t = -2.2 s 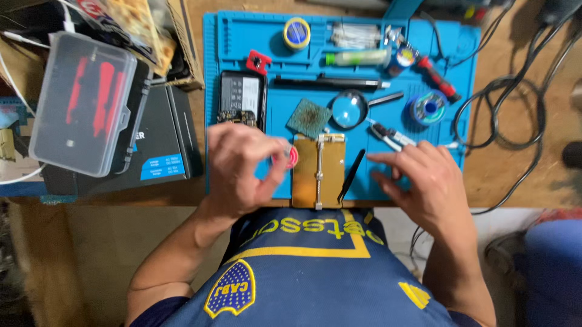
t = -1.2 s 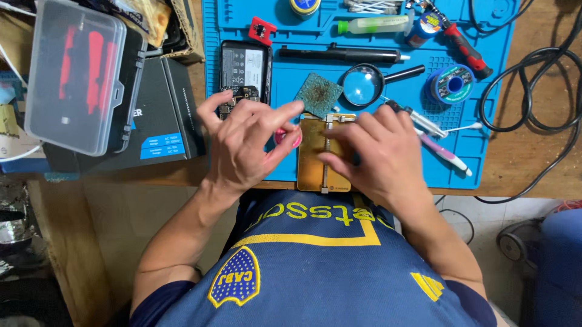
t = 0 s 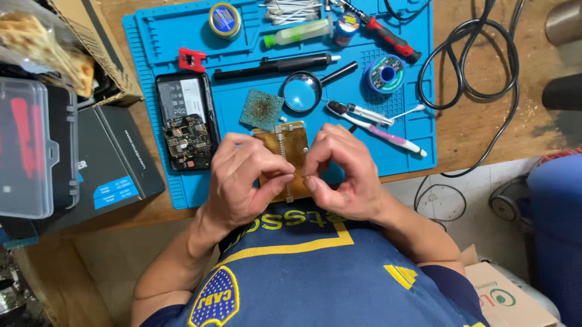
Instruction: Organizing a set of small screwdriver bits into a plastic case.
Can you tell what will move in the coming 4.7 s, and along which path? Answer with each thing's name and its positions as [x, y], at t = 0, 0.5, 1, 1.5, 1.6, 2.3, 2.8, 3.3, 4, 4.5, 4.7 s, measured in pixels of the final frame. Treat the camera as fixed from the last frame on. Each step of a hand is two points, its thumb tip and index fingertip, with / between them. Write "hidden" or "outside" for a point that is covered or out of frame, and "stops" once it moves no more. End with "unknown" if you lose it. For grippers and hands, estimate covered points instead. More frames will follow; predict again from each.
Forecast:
small desoldering wick spool with pink label: hidden hidden [291, 175] [295, 166] [294, 162] [282, 156] [291, 159] [295, 150] [290, 150] [299, 169] [293, 158]
left hand: [297, 179]/[294, 168] [299, 182]/[299, 177] [300, 172]/[301, 167] [298, 167]/[298, 134] [291, 165]/[287, 137] [273, 160]/[257, 150] [282, 167]/[265, 161] [293, 160]/[280, 154] [287, 154]/[267, 159] [298, 169]/[283, 166] [290, 166]/[277, 157]
right hand: [299, 179]/[306, 177] [349, 164]/[346, 169] [303, 169]/[302, 150] [340, 149]/[344, 144] [339, 158]/[341, 154] [330, 179]/[331, 140] [300, 173]/[307, 157] [305, 154]/[312, 151] [306, 167]/[313, 147] [305, 156]/[291, 143] [313, 154]/[307, 146]

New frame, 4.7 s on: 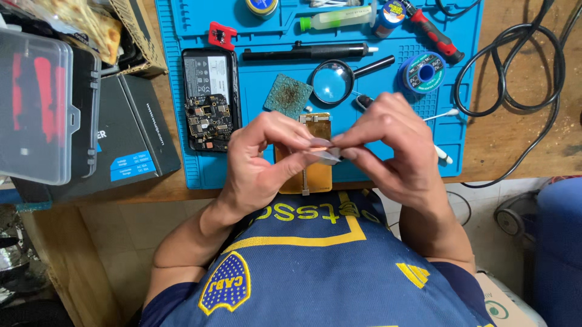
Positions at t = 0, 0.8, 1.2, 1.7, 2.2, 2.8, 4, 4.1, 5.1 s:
small desoldering wick spool with pink label: [321, 151] [319, 138] [318, 138] [321, 141] [326, 148] [324, 157] [330, 149] [327, 149] [308, 135]
left hand: [317, 158]/[303, 147] [309, 139]/[313, 130] [308, 140]/[306, 132] [326, 153]/[310, 135] [332, 153]/[319, 136] [323, 161]/[314, 153] [322, 153]/[322, 134] [318, 153]/[315, 133] [299, 140]/[292, 116]
right hand: [343, 148]/[336, 139] [349, 183]/[357, 127] [334, 148]/[340, 143] [335, 147]/[344, 144] [338, 142]/[341, 142] [335, 153]/[340, 152] [343, 153]/[351, 153] [344, 154]/[350, 153] [324, 141]/[335, 137]

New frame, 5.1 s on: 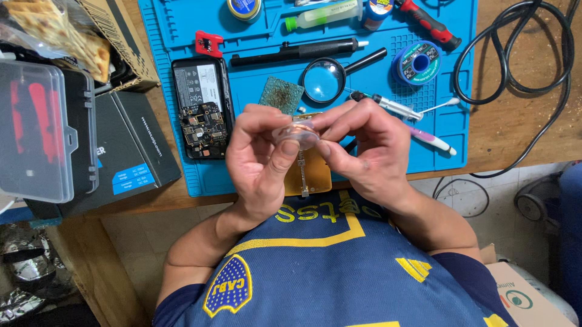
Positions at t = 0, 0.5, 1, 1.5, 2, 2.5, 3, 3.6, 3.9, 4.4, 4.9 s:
small desoldering wick spool with pink label: [296, 137] [307, 145] [307, 152] [304, 158] [296, 144] [269, 127] outside hidden hidden hidden hidden
round gold flux tin with blue label: [245, 6] [245, 6] [245, 6] [245, 6] [245, 6] [245, 6] [245, 6] [245, 6] [245, 6] outside [260, 134]
left hand: [288, 143]/[280, 118] [295, 151]/[287, 138] [301, 171]/[288, 157] [282, 161]/[279, 162] [267, 153]/[266, 138] [252, 135]/[250, 104] [245, 159]/[249, 150] [270, 154]/[269, 149] [286, 169]/[284, 171] [294, 164]/[292, 167] [262, 149]/[240, 123]
right hand: [313, 142]/[324, 137] [321, 148]/[333, 140] [316, 161]/[321, 153] [315, 169]/[319, 158] [307, 152]/[307, 146] [288, 142]/[289, 122] outside outside [292, 75]/[318, 69] [241, 0]/outside [259, 155]/[260, 118]

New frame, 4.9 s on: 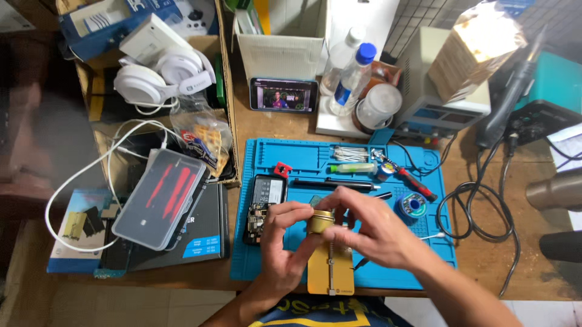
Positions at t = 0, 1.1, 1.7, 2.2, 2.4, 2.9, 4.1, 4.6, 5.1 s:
round gold flux tin with blue label: [321, 223] [310, 211] [292, 178] [264, 8] hidden hidden hidden hidden hidden
black magnifying glass: [368, 202] [368, 202] [368, 202] [368, 202] [368, 202] [368, 202] [313, 188] [318, 115] [304, 59]
left hand: [319, 234]/[309, 214] [308, 224]/[303, 209] [291, 231]/[292, 226] [296, 233]/[297, 234] [307, 240]/[306, 242] [318, 273]/[328, 263] [326, 241]/[319, 200] [315, 177]/[284, 127] [310, 168]/[276, 116]
right hand: [323, 233]/[320, 214] [314, 220]/[313, 204] [290, 185]/[296, 178] [302, 107]/[297, 86] [302, 192]/[291, 181] [345, 243]/[347, 239] [351, 210]/[344, 201] [328, 162]/[327, 143] [306, 109]/[301, 91]

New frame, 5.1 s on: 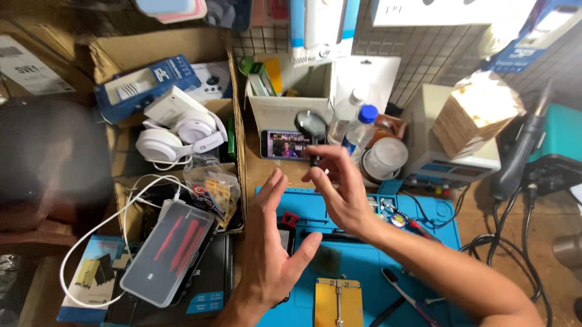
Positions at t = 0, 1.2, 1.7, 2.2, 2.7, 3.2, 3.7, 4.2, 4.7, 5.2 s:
pink and white toothbrush: [414, 304] [414, 304] [414, 304] [420, 303] [431, 308] [395, 310] [337, 171] [306, 96] [318, 88] [318, 88]
left hand: [317, 231]/[284, 179] [318, 247]/[317, 219] [312, 315]/[303, 319] [319, 261]/[333, 251] [338, 267]/[337, 254] [350, 302]/[355, 293] [316, 284]/[307, 256] [319, 297]/[321, 274] [323, 300]/[323, 281] [336, 314]/[344, 307]
right hand: [313, 171]/[309, 152] [303, 185]/[303, 191] outside [413, 320]/[423, 322] [429, 317]/[436, 317] outside/[417, 315] [355, 232]/[352, 218] [309, 127]/[310, 116] [317, 115]/[327, 69] [363, 256]/[387, 249]

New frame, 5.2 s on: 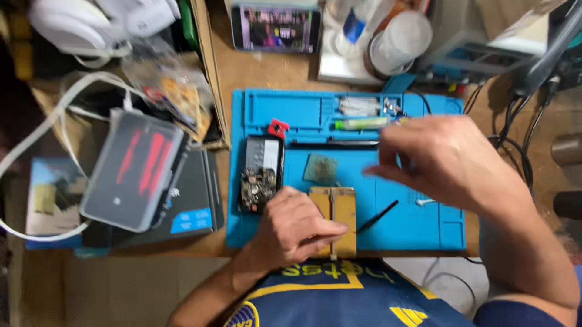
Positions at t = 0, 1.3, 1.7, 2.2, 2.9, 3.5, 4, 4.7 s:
black tweezers: [377, 217] [386, 219] [370, 216] [360, 203] [330, 96] outside [322, 184] hidden
clear plastic case with red tools: [133, 170] [133, 170] [133, 170] [133, 170] [133, 170] [133, 170] [133, 170] [163, 182]
left hand: [337, 236]/[344, 228] [334, 233]/[339, 225] [368, 223]/[365, 186] [326, 212]/[318, 212] [293, 208]/[256, 152] [303, 221]/[310, 195] [178, 228]/[198, 212] [184, 207]/[113, 185]
right hand: [367, 175]/[396, 166] [400, 219]/[401, 221] [375, 233]/[378, 222] [379, 201]/[378, 198] [363, 71]/[374, 75] outside [331, 178]/[337, 166] [328, 215]/[316, 200]

